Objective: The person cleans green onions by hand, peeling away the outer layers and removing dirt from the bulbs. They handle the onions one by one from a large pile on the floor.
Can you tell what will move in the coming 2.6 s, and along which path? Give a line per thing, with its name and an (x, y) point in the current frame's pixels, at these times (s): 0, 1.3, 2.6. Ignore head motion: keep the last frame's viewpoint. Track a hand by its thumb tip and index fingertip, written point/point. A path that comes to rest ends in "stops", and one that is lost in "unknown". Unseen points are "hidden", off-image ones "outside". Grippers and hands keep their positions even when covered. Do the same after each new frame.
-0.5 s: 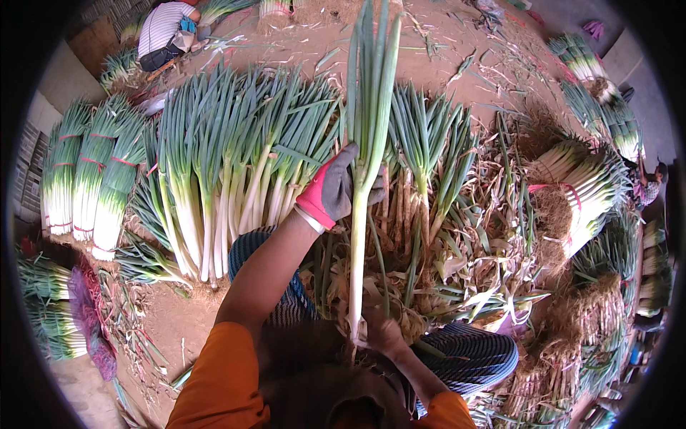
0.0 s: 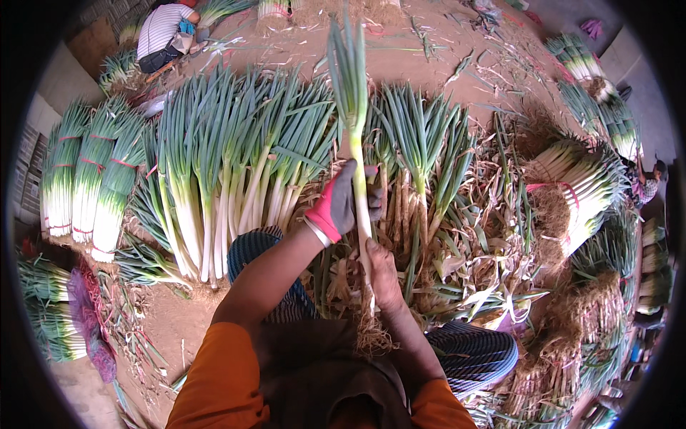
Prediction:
peeled green onion with white stalk: (359, 177) (184, 194) hidden
green onion with dirty brown skin: (405, 204) (405, 197) (372, 201)
left hand: (349, 158)/(372, 168) (189, 211)/(197, 219) (346, 170)/(359, 190)
right hand: (369, 246)/(354, 264) (388, 243)/(390, 242) (374, 321)/(360, 306)

